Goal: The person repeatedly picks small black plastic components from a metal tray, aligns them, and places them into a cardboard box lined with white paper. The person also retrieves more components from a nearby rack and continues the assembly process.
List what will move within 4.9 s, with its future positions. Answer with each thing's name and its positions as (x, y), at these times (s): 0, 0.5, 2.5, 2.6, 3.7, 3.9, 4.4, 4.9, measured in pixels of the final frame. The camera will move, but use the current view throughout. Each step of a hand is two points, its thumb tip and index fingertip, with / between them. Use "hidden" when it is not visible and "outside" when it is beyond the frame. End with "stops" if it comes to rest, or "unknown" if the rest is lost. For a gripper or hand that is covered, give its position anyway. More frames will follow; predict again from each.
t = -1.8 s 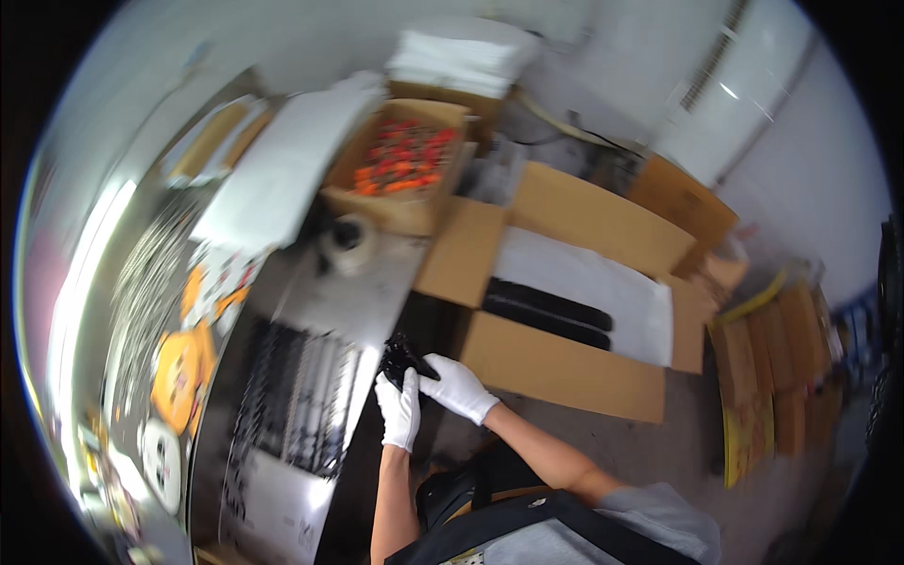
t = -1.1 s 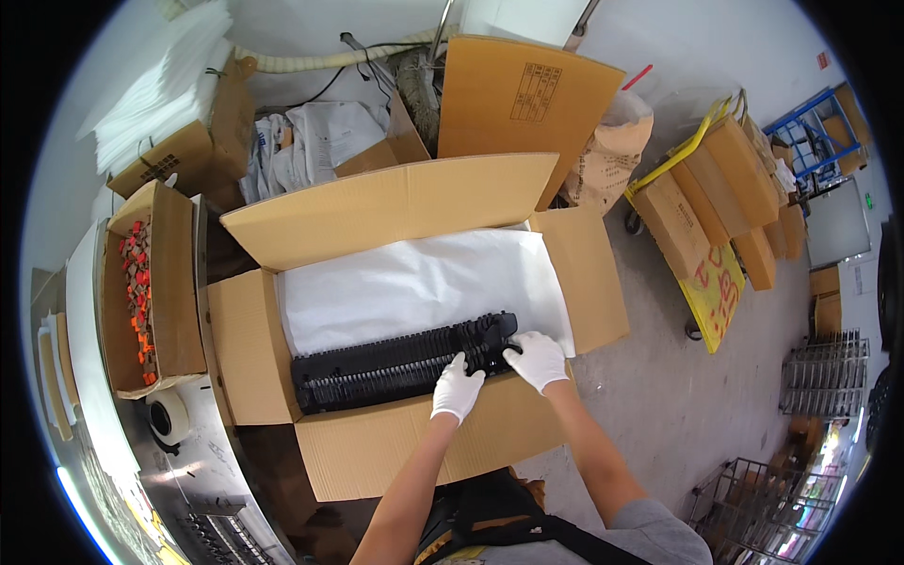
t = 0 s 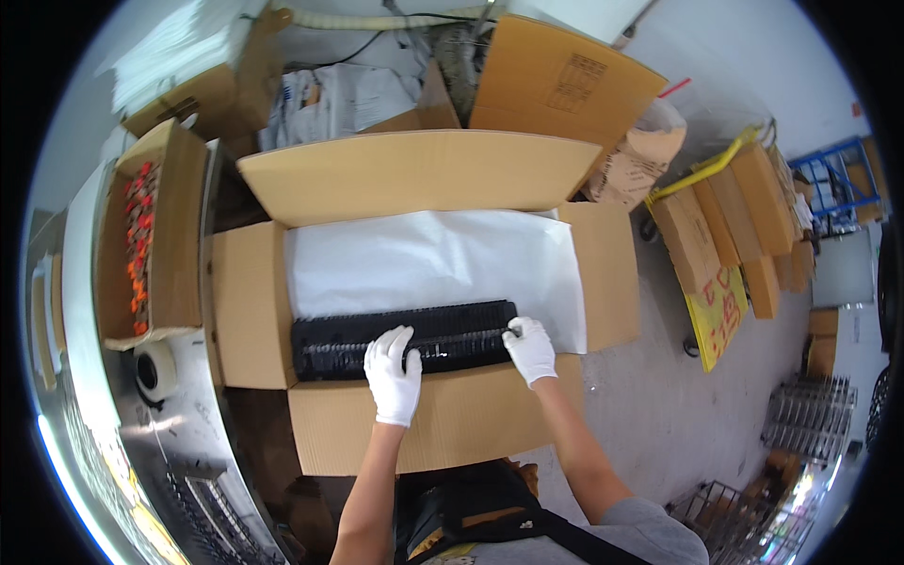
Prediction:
second bunch of black sunglass pieces: hidden hidden (255, 559) (253, 562) outside outside outside outside
left hand: (413, 354)/(409, 333) (324, 564)/outside (261, 558)/(260, 550) (259, 560)/(257, 552) (262, 554)/(257, 551) (250, 554)/(250, 548) outside outside
right hand: (508, 335)/(514, 327) (319, 441)/(312, 435) outside/(269, 552) outside/(266, 556) outside outside outside outside

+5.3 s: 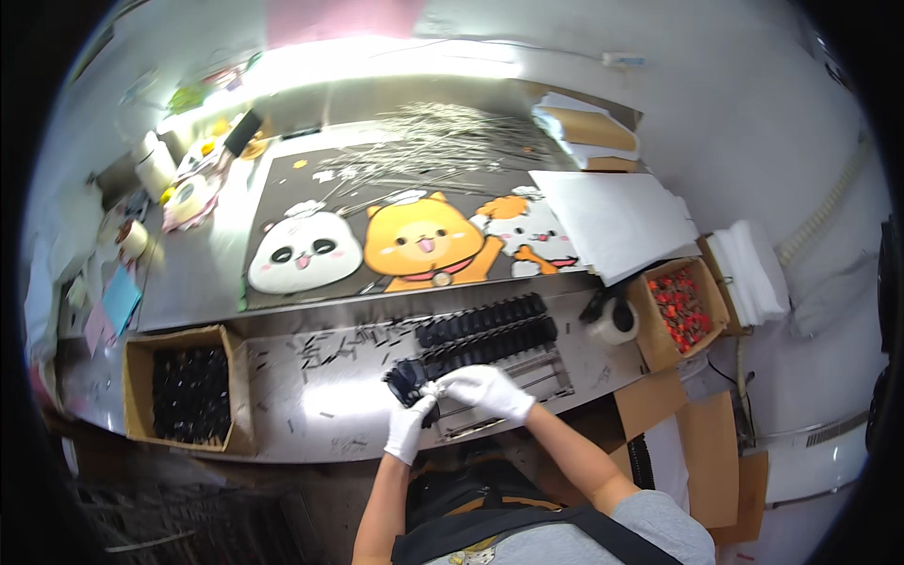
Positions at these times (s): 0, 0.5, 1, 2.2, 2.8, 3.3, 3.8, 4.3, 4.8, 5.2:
second bunch of black sunglass pieces: (410, 384) (509, 376) (497, 365) (421, 372) (466, 382) (474, 383) (476, 372) (512, 385) (662, 472) (658, 544)
left hand: (434, 401)/(434, 397) (501, 391)/(498, 387) (516, 370)/(509, 369) (446, 393)/(439, 375) (475, 386)/(474, 380) (486, 388)/(482, 391) (489, 385)/(487, 388) (510, 394)/(515, 387) (644, 473)/(636, 473) (640, 551)/(637, 544)
right hand: (455, 384)/(447, 377) (526, 338)/(521, 343) (540, 335)/(539, 338) (427, 380)/(431, 363) (500, 383)/(488, 363) (512, 342)/(512, 348) (498, 379)/(497, 373) (521, 399)/(526, 396) (644, 484)/(644, 481) (644, 553)/(641, 553)

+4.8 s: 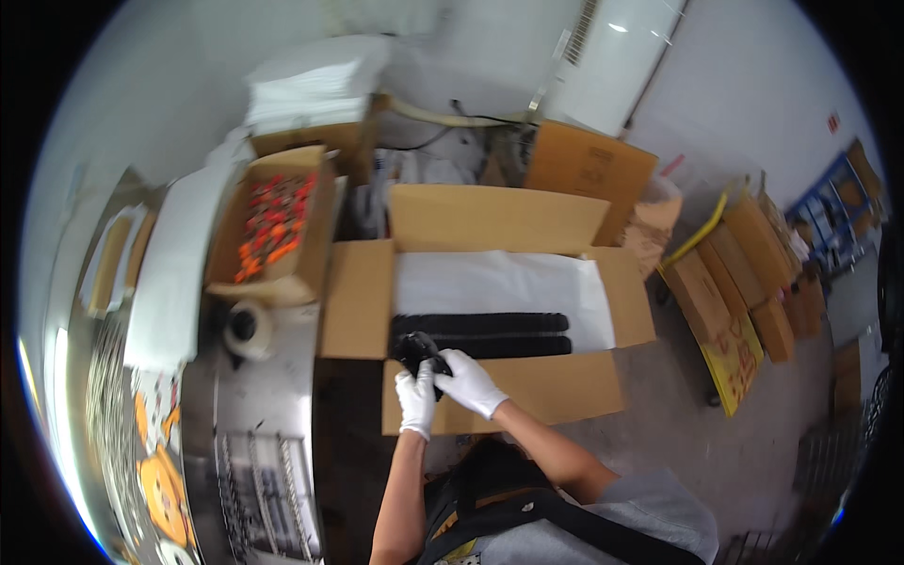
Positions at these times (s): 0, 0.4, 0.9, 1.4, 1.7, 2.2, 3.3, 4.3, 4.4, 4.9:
second bunch of black sunglass pieces: (421, 357) (571, 319) (579, 319) (582, 315) (575, 323) (576, 326) (568, 321) (568, 321) (568, 321) hidden
left hand: (425, 362)/(426, 364) (571, 338)/(563, 333) (569, 330)/(562, 324) (550, 314)/(546, 314) (514, 298)/(522, 302) (497, 347)/(500, 339) (432, 369)/(442, 374) (396, 405)/(385, 391) (372, 460)/(359, 448) (310, 524)/(278, 525)
right hand: (434, 375)/(438, 364) (576, 336)/(576, 336) (578, 342)/(583, 339) (584, 337)/(587, 341) (577, 342)/(587, 339) (581, 343)/(588, 334) (534, 343)/(551, 329) (413, 293)/(407, 276) (413, 294)/(409, 281) (265, 460)/(258, 454)

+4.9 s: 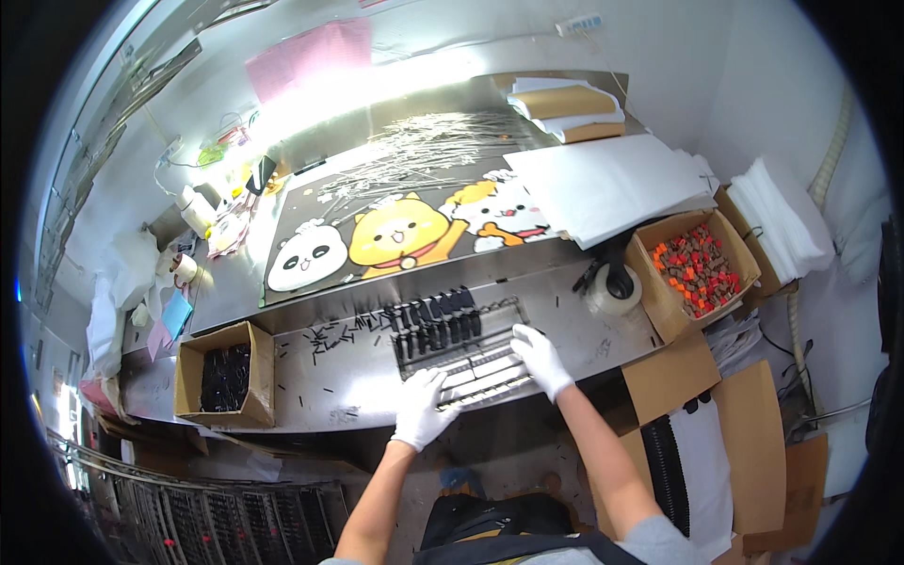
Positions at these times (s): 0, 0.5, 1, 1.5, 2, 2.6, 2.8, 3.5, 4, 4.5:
third bunch of black sunglass pieces: (438, 322) (438, 322) (410, 365) (434, 364) (424, 378) (425, 369) (415, 367) (382, 359) (376, 379) (421, 369)
left hand: (461, 408)/(445, 375) (464, 407)/(451, 363) (425, 359)/(434, 371) (446, 367)/(454, 382) (440, 373)/(444, 370) (437, 379)/(424, 372) (429, 370)/(425, 368) (384, 357)/(383, 352) (395, 377)/(396, 378) (437, 380)/(433, 385)
right hand: (512, 347)/(511, 337) (498, 323)/(504, 330) (442, 373)/(454, 370) (475, 328)/(482, 334) (428, 395)/(445, 392) (454, 334)/(459, 342) (437, 330)/(435, 341) (376, 379)/(381, 392) (421, 345)/(428, 349) (439, 338)/(445, 343)

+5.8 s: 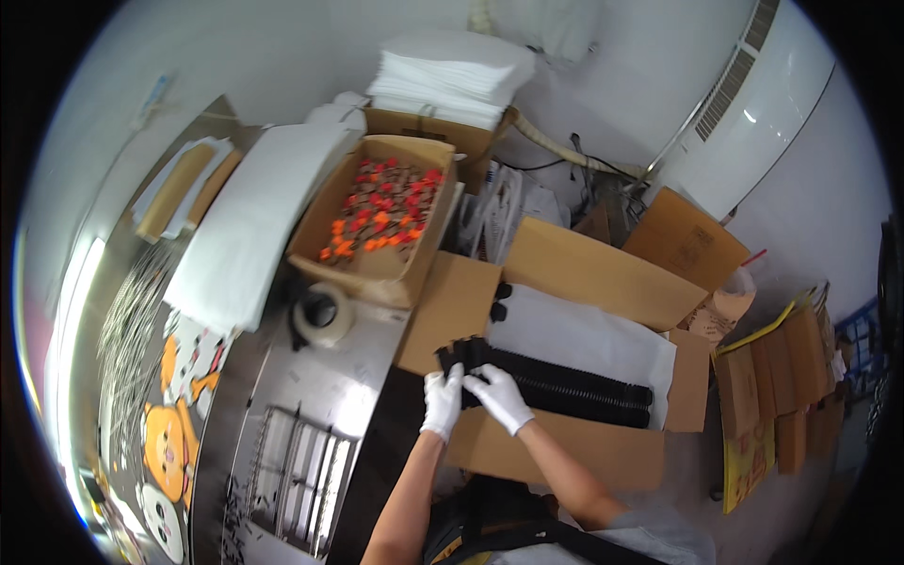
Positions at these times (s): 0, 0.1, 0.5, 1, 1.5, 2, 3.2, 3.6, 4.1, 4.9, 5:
third bunch of black sunglass pieces: (465, 360) (513, 318) (538, 291) (540, 295) (544, 294) (544, 291) (546, 293) (543, 296) (551, 308) (527, 299) (529, 296)
left hand: (455, 368)/(449, 373) (501, 333)/(488, 341) (514, 317)/(497, 301) (514, 319)/(502, 300) (516, 320)/(503, 294) (509, 317)/(496, 294) (500, 315)/(495, 297) (499, 340)/(491, 323) (565, 334)/(556, 328) (514, 338)/(502, 342) (518, 335)/(504, 338)
right hand: (464, 379)/(469, 378) (506, 346)/(509, 351) (539, 330)/(548, 331) (555, 329)/(562, 330) (546, 331)/(559, 323) (535, 321)/(535, 318) (526, 316)/(533, 310) (516, 299)/(525, 301) (577, 315)/(584, 316) (543, 327)/(552, 323) (540, 327)/(548, 322)

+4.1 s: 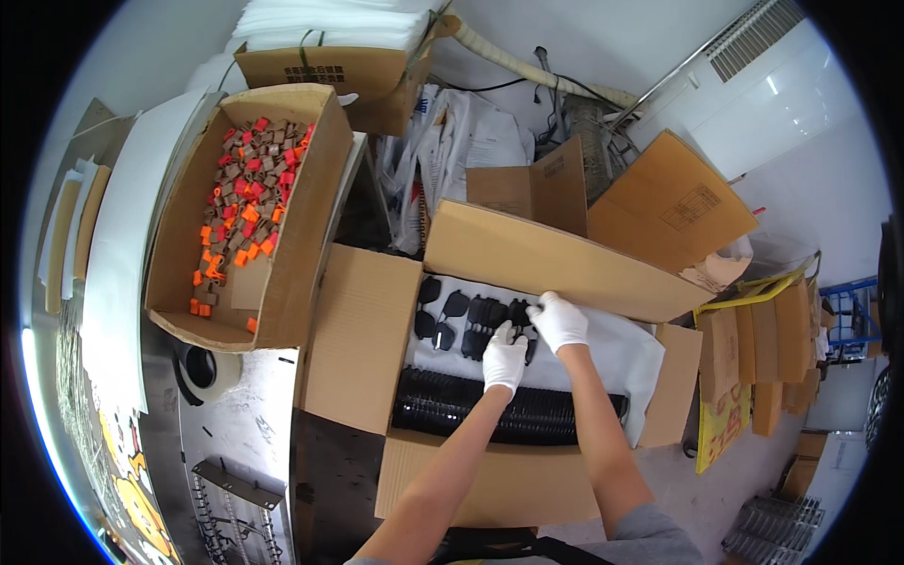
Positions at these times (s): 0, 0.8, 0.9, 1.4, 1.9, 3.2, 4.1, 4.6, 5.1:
third bunch of black sunglass pieces: (496, 326) (459, 313) (462, 310) (438, 308) (435, 307) (384, 430) hidden hidden hidden
metal rack with rods: (237, 511) (237, 511) (237, 511) (237, 511) (237, 511) (246, 526) outside outside outside
left hand: (520, 338)/(508, 326) (451, 346)/(439, 343) (456, 341)/(442, 337) (433, 341)/(418, 335) (427, 397)/(425, 381) (354, 553)/(352, 538) unknown
right hand: (537, 311)/(547, 309) (491, 326)/(503, 317) (487, 326)/(498, 316) (471, 323)/(474, 312) (423, 318)/(431, 320) (289, 497)/(275, 485) unknown

